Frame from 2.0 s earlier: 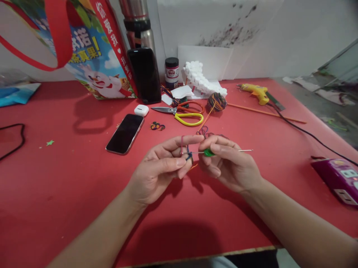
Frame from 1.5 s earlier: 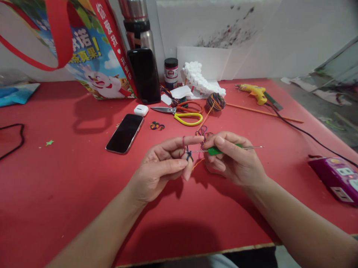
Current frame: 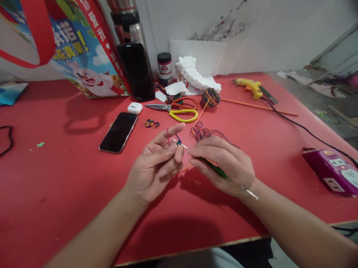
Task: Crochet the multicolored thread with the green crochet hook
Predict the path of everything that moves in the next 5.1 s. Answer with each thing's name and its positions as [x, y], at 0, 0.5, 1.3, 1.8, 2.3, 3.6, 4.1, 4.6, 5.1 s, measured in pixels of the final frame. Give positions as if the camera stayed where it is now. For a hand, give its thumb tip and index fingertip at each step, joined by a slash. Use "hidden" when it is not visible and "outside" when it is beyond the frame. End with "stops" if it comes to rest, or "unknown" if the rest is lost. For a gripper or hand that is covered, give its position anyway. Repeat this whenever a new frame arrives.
green crochet hook: [216, 169] [212, 169] [212, 171] [224, 154] [220, 143] [216, 156] [217, 159] [218, 167] [219, 168]
multicolored thread: [179, 143] [182, 140] [183, 140] [182, 147] [182, 154] [180, 144] [182, 144] [180, 148] [181, 147]
left hand: [181, 145]/[184, 127] [184, 144]/[186, 127] [181, 145]/[185, 128] [183, 148]/[191, 140] [178, 157]/[195, 146] [180, 145]/[186, 135] [182, 145]/[188, 136] [187, 145]/[191, 134] [184, 145]/[186, 130]
right hand: [190, 161]/[184, 157] [192, 153]/[184, 151] [193, 156]/[184, 155] [193, 145]/[193, 150] [203, 140]/[205, 145] [189, 150]/[186, 144] [191, 151]/[183, 147] [190, 157]/[179, 154] [191, 156]/[181, 152]

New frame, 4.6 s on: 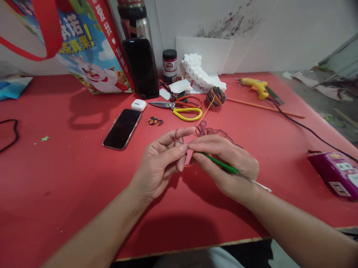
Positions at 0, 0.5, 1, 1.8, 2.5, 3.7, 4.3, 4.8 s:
green crochet hook: [225, 166] [226, 167] [223, 170] [224, 171] [232, 170] [220, 173] [216, 164] [216, 164]
left hand: [192, 143]/[196, 132] [189, 143]/[192, 128] [191, 145]/[196, 131] [184, 148]/[191, 129] [185, 146]/[192, 133] [181, 146]/[188, 128] [190, 146]/[183, 144] [185, 142]/[185, 132]
right hand: [195, 156]/[185, 152] [196, 154]/[187, 150] [195, 160]/[185, 157] [193, 160]/[189, 158] [198, 159]/[194, 159] [198, 161]/[184, 156] [196, 154]/[182, 145] [196, 153]/[182, 141]

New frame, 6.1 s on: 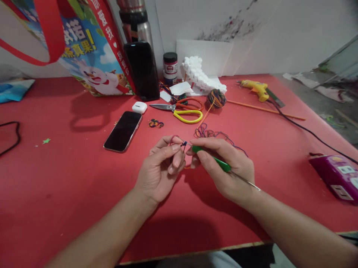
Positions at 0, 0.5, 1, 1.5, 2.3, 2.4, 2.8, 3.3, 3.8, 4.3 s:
green crochet hook: [220, 163] [221, 161] [218, 171] [215, 171] [216, 168] [216, 168] [221, 164] [218, 169] [218, 169] [225, 163]
multicolored thread: [185, 144] [186, 141] [188, 141] [184, 140] [189, 140] [188, 140] [184, 140] [178, 142] [174, 142] [171, 146]
left hand: [183, 146]/[181, 142] [183, 140]/[182, 137] [177, 139]/[182, 132] [174, 140]/[178, 129] [182, 145]/[180, 131] [181, 145]/[180, 131] [178, 140]/[183, 129] [178, 144]/[180, 131] [171, 144]/[178, 128] [165, 145]/[178, 132]
right hand: [196, 153]/[189, 146] [199, 151]/[191, 143] [198, 159]/[192, 153] [197, 162]/[191, 154] [200, 160]/[195, 149] [199, 159]/[196, 147] [200, 155]/[194, 144] [196, 163]/[190, 150] [196, 165]/[188, 152] [201, 161]/[191, 154]

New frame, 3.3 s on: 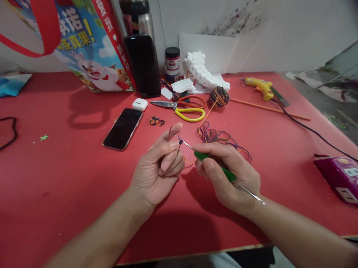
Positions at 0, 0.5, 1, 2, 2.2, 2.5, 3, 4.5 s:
green crochet hook: [223, 170] [223, 171] [231, 165] [218, 145] [219, 145] [227, 150] [228, 151] [226, 164]
multicolored thread: [181, 141] [176, 141] [173, 145] [186, 144] [186, 142] [189, 149] [192, 148] [189, 145]
left hand: [181, 144]/[183, 129] [173, 143]/[181, 126] [166, 144]/[180, 130] [188, 143]/[193, 135] [186, 138]/[193, 134] [193, 147]/[193, 144] [193, 145]/[192, 141] [198, 148]/[191, 136]
right hand: [199, 163]/[193, 150] [198, 165]/[191, 152] [205, 162]/[194, 154] [216, 138]/[204, 139] [215, 135]/[205, 138] [208, 146]/[205, 144] [199, 147]/[199, 145] [198, 154]/[194, 150]

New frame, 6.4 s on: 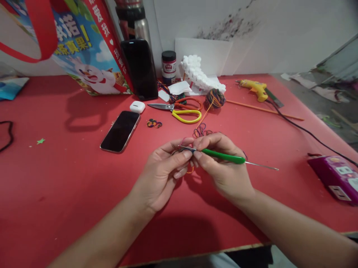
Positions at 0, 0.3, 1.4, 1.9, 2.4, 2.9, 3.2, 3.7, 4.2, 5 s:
green crochet hook: [227, 157] [225, 156] [240, 160] [243, 156] [233, 160] [219, 161] [218, 161] [227, 169] [227, 169] [227, 173]
multicolored thread: [192, 150] [190, 150] [195, 154] [198, 151] [193, 153] [183, 154] [184, 153] [192, 150] stops
left hand: [197, 153]/[193, 143] [195, 151]/[194, 138] [192, 151]/[196, 140] [182, 140]/[188, 146] [165, 130]/[164, 142] [178, 142]/[178, 132] [175, 150]/[177, 133] [170, 130]/[178, 138] [176, 132]/[181, 149] [193, 146]/[185, 132]
right hand: [193, 153]/[201, 151] [193, 153]/[199, 150] [202, 155]/[209, 156] [205, 151]/[213, 150] [200, 155]/[203, 156] [191, 152]/[191, 158] [191, 154]/[189, 157] [198, 154]/[196, 159] stops

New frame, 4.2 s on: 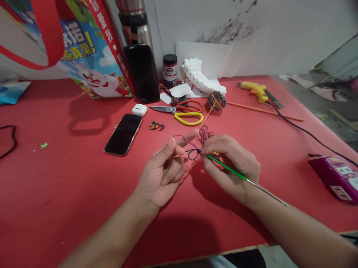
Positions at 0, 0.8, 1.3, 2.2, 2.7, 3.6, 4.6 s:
green crochet hook: [232, 171] [232, 175] [232, 174] [233, 173] [243, 158] [231, 181] [230, 163]
multicolored thread: [196, 152] [196, 151] [191, 147] [189, 144] [192, 152] [191, 147] [189, 149]
left hand: [182, 136]/[187, 153] [198, 149]/[188, 135] [192, 146]/[182, 124] [189, 143]/[182, 125] [195, 151]/[191, 129] [196, 149]/[190, 129] [191, 150]/[193, 130]
right hand: [203, 156]/[201, 159] [202, 158]/[201, 159] [204, 156]/[199, 159] [205, 156]/[199, 157] [214, 153]/[207, 155] [199, 162]/[193, 159] [196, 157]/[191, 156]

